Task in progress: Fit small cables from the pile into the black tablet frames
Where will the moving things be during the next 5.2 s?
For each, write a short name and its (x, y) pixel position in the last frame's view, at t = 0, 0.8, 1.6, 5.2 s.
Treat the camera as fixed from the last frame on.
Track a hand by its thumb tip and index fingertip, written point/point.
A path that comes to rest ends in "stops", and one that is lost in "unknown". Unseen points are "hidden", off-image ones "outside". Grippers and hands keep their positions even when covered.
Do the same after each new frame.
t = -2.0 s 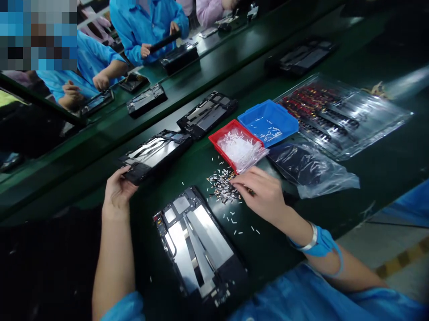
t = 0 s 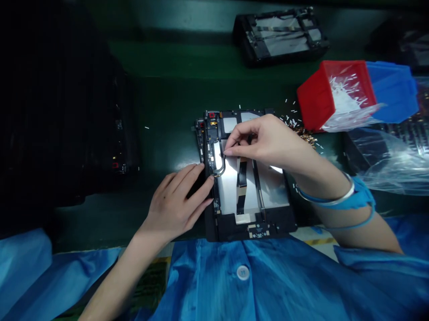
small black flex cable: (222, 162) (222, 157) (224, 144) hidden
left hand: (205, 196)/(212, 179) (217, 201)/(226, 178) (229, 181)/(232, 159) unknown
right hand: (221, 153)/(227, 154) (221, 151)/(226, 152) (231, 135)/(229, 131) (365, 187)/(353, 186)

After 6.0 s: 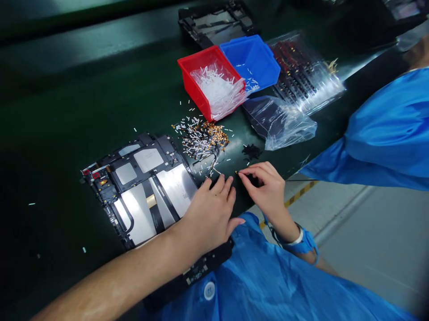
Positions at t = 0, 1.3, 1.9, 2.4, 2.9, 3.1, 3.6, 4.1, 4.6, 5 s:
small black flex cable: hidden (211, 174) (202, 173) (186, 153) (165, 149) (201, 109) (88, 196) (85, 252) (96, 247) (103, 240)
left hand: (245, 218)/(235, 188) (211, 178)/(222, 168) (209, 171)/(205, 185) (187, 156)/(201, 149) (181, 149)/(179, 116) (174, 145)/(166, 106) (54, 205)/(33, 142) (112, 279)/(105, 260) (123, 270)/(116, 251) (123, 265)/(117, 246)
right hand: (242, 171)/(239, 174) (227, 179)/(228, 182) (221, 161)/(221, 169) (197, 134)/(194, 144) (177, 142)/(171, 149) (206, 94)/(197, 97) (131, 163)/(127, 170) (105, 227)/(106, 215) (113, 216)/(120, 217) (117, 210)/(124, 211)

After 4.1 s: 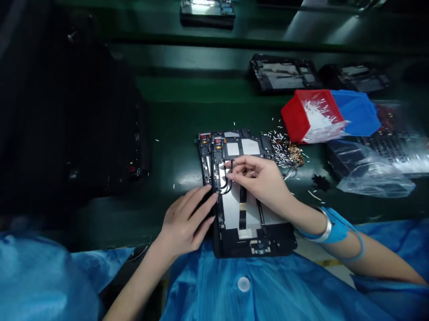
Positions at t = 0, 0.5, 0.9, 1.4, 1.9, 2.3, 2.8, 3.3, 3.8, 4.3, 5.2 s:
black tablet frame: (251, 196) (251, 196) (251, 196) (251, 196) (251, 196) (251, 196) (251, 196) (250, 193) (221, 176) (165, 62) (146, 68)
black tablet frame: (284, 74) (284, 74) (284, 74) (284, 74) (284, 74) (284, 74) (284, 74) (284, 74) (284, 74) (284, 74) (255, 62)
small black flex cable: (227, 181) (225, 182) (226, 182) (227, 179) (228, 176) (227, 171) (226, 171) (228, 179) (207, 148) hidden hidden
left hand: (209, 213)/(218, 195) (213, 212)/(218, 195) (212, 209)/(217, 193) (219, 209)/(220, 194) (222, 212)/(223, 195) (222, 212)/(225, 198) (225, 213)/(226, 198) (210, 186)/(219, 169) (204, 210)/(193, 169) (174, 37)/(162, 23) (241, 53)/(239, 61)
right hand: (226, 174)/(225, 167) (228, 171)/(229, 174) (227, 168)/(230, 172) (228, 164)/(233, 167) (228, 164)/(236, 166) (228, 162)/(231, 165) (227, 162)/(229, 166) (276, 164)/(273, 157) (281, 171)/(262, 155) (302, 155)/(287, 153) (308, 158)/(290, 161)

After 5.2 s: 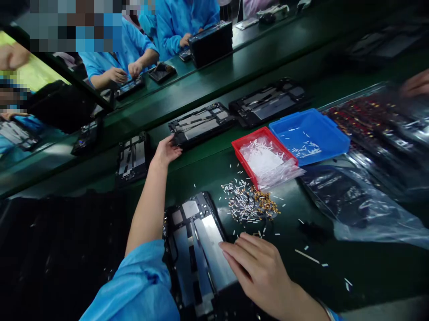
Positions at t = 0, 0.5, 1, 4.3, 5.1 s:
black tablet frame: (201, 259) (201, 259) (201, 259) (189, 156) (202, 277)
black tablet frame: (200, 124) (133, 171) hidden hidden hidden
right hand: (230, 248)/(220, 249) (221, 277)/(215, 270) (227, 276)/(220, 265) (273, 266)/(266, 260) (278, 272)/(281, 275)

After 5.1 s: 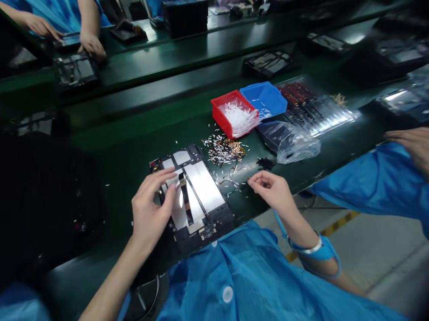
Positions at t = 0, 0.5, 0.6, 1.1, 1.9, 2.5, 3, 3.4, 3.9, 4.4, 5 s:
black tablet frame: (192, 198) (187, 188) stops
left hand: (181, 193)/(187, 186) (254, 226)/(256, 199) (253, 225)/(255, 198) (252, 223)/(255, 200) (245, 180)/(241, 193) (251, 216)/(254, 199) (252, 220)/(253, 198) (252, 221)/(253, 198) (252, 221)/(254, 198) (226, 172)/(233, 165) (238, 179)/(238, 187)
right hand: (247, 181)/(249, 185) (264, 168)/(260, 171) (261, 166)/(259, 171) (264, 169)/(261, 173) (242, 186)/(244, 186) (256, 182)/(253, 183) (256, 185)/(250, 183) (257, 188)/(248, 182) (259, 188)/(250, 183) (247, 193)/(252, 200) (241, 177)/(243, 183)

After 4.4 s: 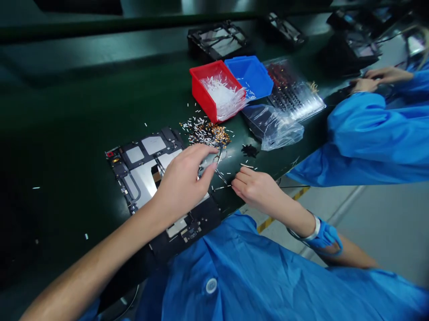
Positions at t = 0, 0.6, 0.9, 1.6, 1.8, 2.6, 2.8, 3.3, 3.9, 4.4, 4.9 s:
small black flex cable: (219, 159) (224, 160) (211, 155) (178, 132) (180, 137) (148, 160) (127, 195) (131, 196) (134, 194) stops
left hand: (212, 162)/(220, 153) (227, 171)/(226, 181) (209, 156)/(220, 162) (181, 136)/(176, 115) (180, 140)/(176, 109) (66, 172)/(59, 137) (72, 231)/(76, 209) (117, 238)/(127, 212) (113, 238)/(128, 214) (114, 238)/(129, 207) (116, 237)/(129, 210)
right hand: (232, 184)/(237, 190) (230, 169)/(231, 175) (215, 150)/(208, 154) (190, 119)/(181, 120) (181, 132)/(179, 136) (148, 151)/(145, 151) (119, 193)/(118, 186) (126, 192)/(122, 188) (130, 184)/(132, 185) (129, 184)/(134, 184) (128, 179)/(134, 181)

